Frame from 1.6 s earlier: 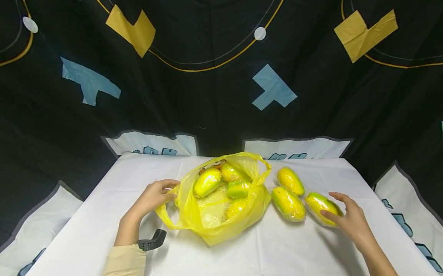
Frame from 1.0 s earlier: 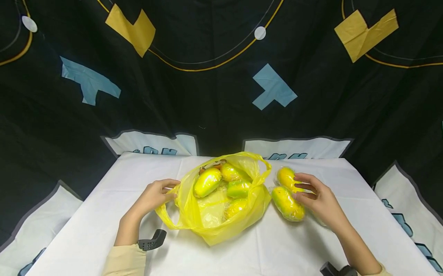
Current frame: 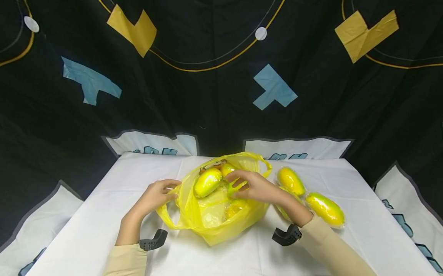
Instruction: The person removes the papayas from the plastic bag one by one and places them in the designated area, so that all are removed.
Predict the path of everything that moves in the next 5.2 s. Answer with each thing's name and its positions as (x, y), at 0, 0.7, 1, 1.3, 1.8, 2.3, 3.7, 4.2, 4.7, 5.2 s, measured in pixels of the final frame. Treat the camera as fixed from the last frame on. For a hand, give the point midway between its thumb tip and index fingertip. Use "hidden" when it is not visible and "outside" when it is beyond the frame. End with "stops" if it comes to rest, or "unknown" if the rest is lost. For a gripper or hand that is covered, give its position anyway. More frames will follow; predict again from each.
plastic-wrapped yellow papaya: (237, 209) (238, 209) (240, 210) (241, 210) (240, 209) (236, 204) (240, 175) (249, 170) (266, 169) (284, 169)
right hand: (224, 187) (233, 205) (236, 207) (237, 208) (233, 207) (230, 198) (241, 168) (251, 165) (266, 163) (285, 162)

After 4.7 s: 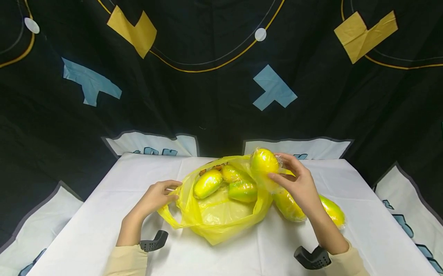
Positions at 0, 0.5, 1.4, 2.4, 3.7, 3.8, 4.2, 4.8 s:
plastic-wrapped yellow papaya: (266, 169) (284, 169) (307, 173) (313, 171) (311, 177) stops
right hand: (266, 164) (285, 162) (308, 163) (308, 161) (306, 169) stops

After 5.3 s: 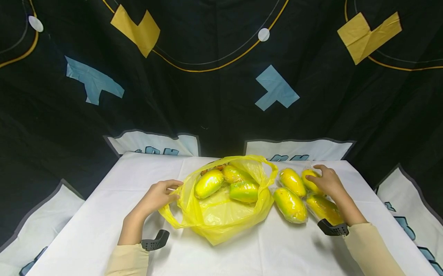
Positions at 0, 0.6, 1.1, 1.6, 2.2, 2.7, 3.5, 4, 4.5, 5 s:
plastic-wrapped green-yellow papaya: (244, 192) (244, 192) (244, 192) (244, 192) (244, 192) (243, 192) (238, 197) (235, 194) (235, 188) (239, 180)
right hand: (304, 172) (295, 167) (271, 160) (236, 176) (236, 183) (233, 189) (233, 195) (231, 193) (231, 186) (236, 180)

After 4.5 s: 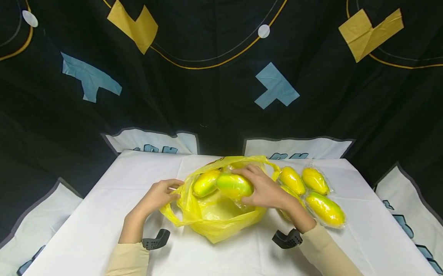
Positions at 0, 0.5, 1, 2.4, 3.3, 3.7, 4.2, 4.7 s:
plastic-wrapped green-yellow papaya: (235, 186) (239, 179) (253, 176) (311, 177) (341, 180) (345, 186) (344, 191) (344, 194)
right hand: (230, 184) (235, 179) (250, 176) (307, 174) (338, 180) (342, 184) (342, 189) (341, 192)

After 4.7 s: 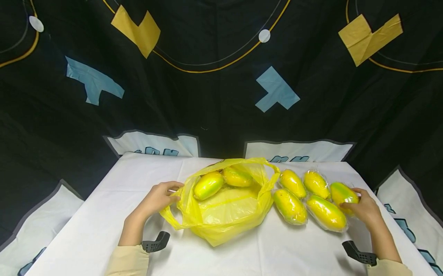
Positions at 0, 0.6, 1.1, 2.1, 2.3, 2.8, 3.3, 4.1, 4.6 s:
right hand: (342, 195) (341, 196) (342, 194) (297, 177) (282, 174) (245, 173) (219, 178) (202, 179) (200, 181)

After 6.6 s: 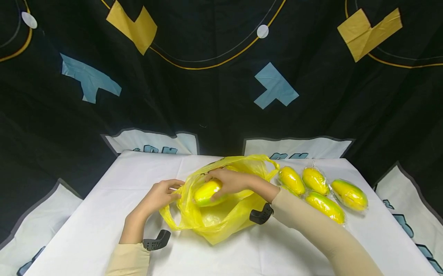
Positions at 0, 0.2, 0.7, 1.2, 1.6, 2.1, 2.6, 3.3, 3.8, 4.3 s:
plastic-wrapped yellow papaya: (208, 192) (212, 189) (223, 184) (239, 180) (256, 187) (278, 198) (290, 216) (294, 231) stops
right hand: (204, 189) (207, 187) (216, 181) (233, 178) (251, 185) (271, 195) (282, 215) (288, 231) stops

